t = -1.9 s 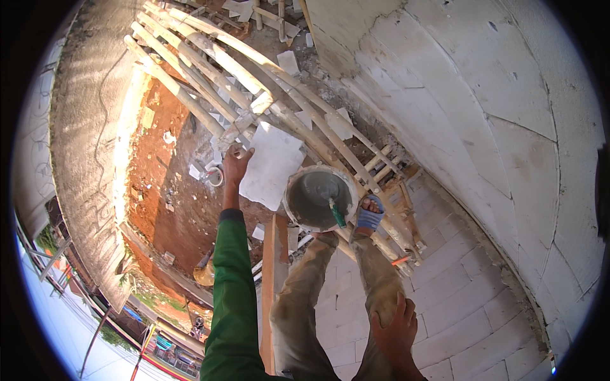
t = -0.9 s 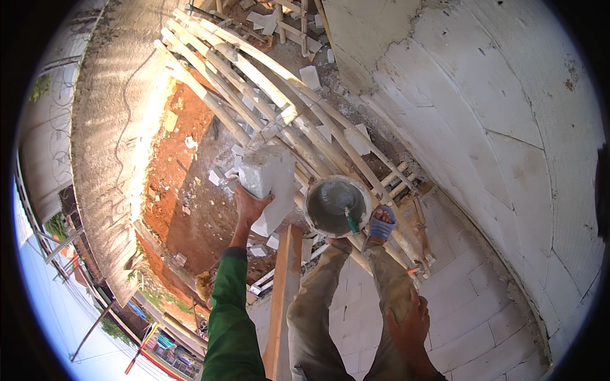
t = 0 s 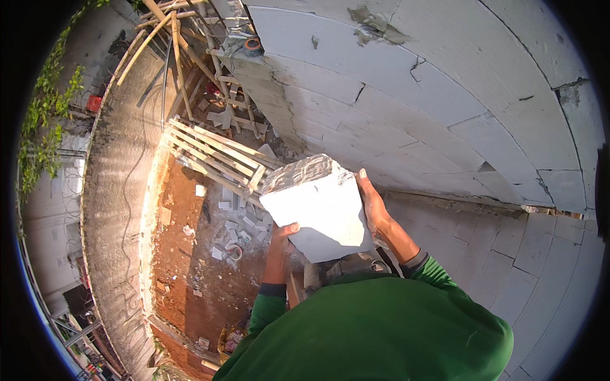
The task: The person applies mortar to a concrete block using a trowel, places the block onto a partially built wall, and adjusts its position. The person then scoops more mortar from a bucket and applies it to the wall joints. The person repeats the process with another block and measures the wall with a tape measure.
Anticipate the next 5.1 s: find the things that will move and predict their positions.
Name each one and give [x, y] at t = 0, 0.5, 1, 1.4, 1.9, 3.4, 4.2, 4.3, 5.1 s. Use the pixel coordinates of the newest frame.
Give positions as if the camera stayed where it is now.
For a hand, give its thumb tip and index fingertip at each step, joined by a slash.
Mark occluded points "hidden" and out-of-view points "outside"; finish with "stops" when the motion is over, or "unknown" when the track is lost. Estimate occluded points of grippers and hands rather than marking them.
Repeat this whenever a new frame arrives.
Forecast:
white concrete block with a broken end: [316, 209] [411, 204] [526, 271] hidden hidden hidden hidden hidden hidden
left hand: [292, 228]/[293, 211] [359, 208]/[373, 178] [460, 246]/[510, 182] unknown
right hand: [364, 171]/[344, 174] [418, 254]/[457, 203] [505, 283]/[542, 265] unknown

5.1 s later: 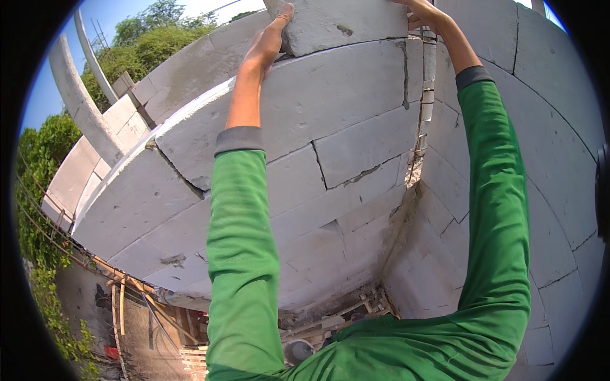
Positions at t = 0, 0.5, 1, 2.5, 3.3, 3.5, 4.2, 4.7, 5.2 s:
white concrete block with a broken end: [343, 21] [350, 13] [345, 17] [339, 21] [345, 21] [350, 24] [369, 25] [373, 21] [363, 25]
left hand: [296, 9]/[280, 14] [294, 6]/[284, 24] [289, 8]/[287, 19] [306, 22]/[285, 31] [309, 23]/[294, 26] [311, 22]/[292, 26] [308, 18]/[300, 24] [315, 24]/[302, 28] [309, 24]/[298, 47]
right hand: [396, 6]/outside outside outside outside outside outside outside outside outside

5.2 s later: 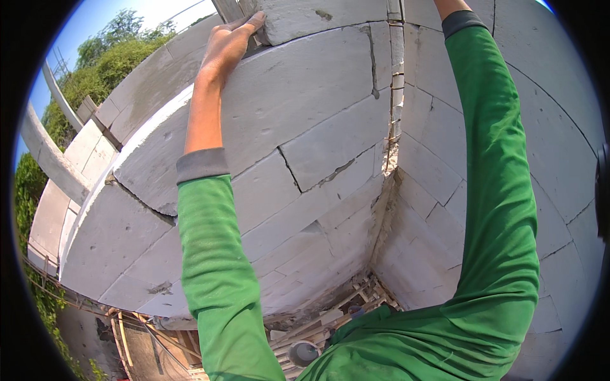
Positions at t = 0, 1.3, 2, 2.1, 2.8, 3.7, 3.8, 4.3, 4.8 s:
left hand: [261, 19]/[252, 46] [263, 24]/[243, 27] [266, 15]/[255, 21] [268, 16]/[256, 21] [269, 22]/[254, 26] [330, 341]/[315, 341] [330, 348]/[317, 345] [305, 350]/[308, 353] [315, 378]/[319, 380]
right hand: outside outside outside outside outside [418, 326]/[418, 324] [421, 325]/[421, 323] [352, 282]/[355, 283] [331, 320]/[331, 319]

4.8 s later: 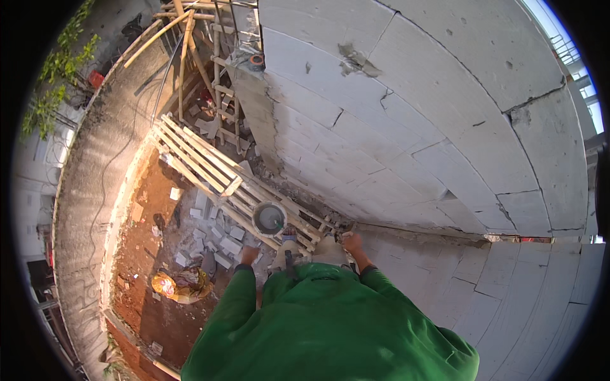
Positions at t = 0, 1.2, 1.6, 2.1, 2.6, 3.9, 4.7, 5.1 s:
mortar bucket: [270, 219] [279, 220] [289, 222] [306, 201] [339, 208] [336, 214] [319, 209] [319, 214]
trowel with a green handle: [276, 224] [276, 224] [300, 232] [304, 212] [338, 213] [595, 143] [551, 34] hidden
left hand: [260, 248]/[258, 252] [274, 231]/[273, 231] [275, 243]/[274, 238] [285, 221]/[283, 214] [314, 218]/[313, 211] [314, 221]/[313, 218] [298, 220]/[295, 216] [299, 224]/[297, 220]
right hand: [343, 237]/[342, 236] [322, 261]/[332, 248] [313, 229]/[319, 217] [323, 221]/[328, 210] [358, 243]/[363, 236] [590, 164]/[590, 159] [567, 75]/[568, 67] unknown

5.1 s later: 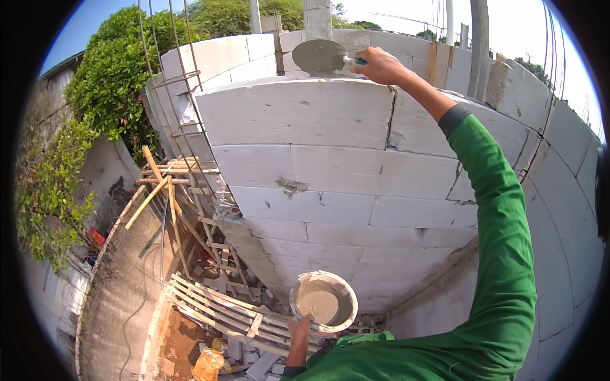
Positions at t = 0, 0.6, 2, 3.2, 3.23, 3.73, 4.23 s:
mortar bucket: [323, 302] [310, 304] [337, 293] [346, 288] [346, 287] [342, 294] [338, 294]
trowel with a green handle: [332, 58] [389, 64] [382, 214] [393, 249] [401, 236] [505, 104] [518, 85]
left hand: [311, 315]/[309, 314] [298, 318]/[294, 318] [322, 308]/[321, 304] [327, 303]/[327, 295] [327, 302]/[327, 295] [323, 305]/[324, 301] [320, 307]/[319, 300]
right hand: [353, 71]/[357, 61] [414, 76]/[416, 64] [413, 235]/[414, 227] [428, 259]/[430, 255] [438, 248]/[440, 244] [516, 106]/[520, 116] [527, 85]/[527, 92]

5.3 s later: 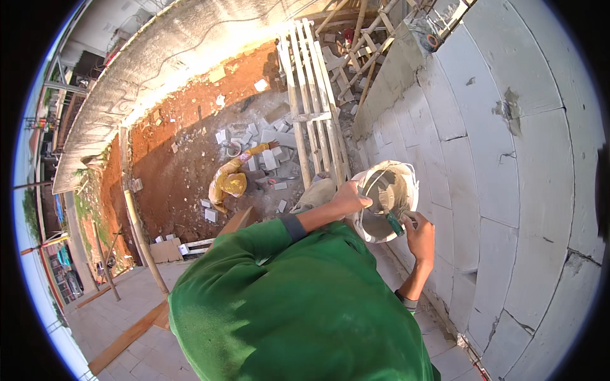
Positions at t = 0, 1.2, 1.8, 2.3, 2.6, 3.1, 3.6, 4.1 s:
mortar bucket: [384, 201] [316, 134] stops
trowel with a green handle: [391, 215] [325, 130] stops
left hand: [368, 202]/[359, 187] [314, 160]/[314, 159] [297, 172]/[298, 173] [295, 166]/[295, 168] [294, 164]/[295, 166] [296, 169]/[295, 168] [294, 166]/[291, 167] [284, 166]/[276, 158]
right hand: [406, 219]/[408, 215] [337, 207]/[345, 203] stops

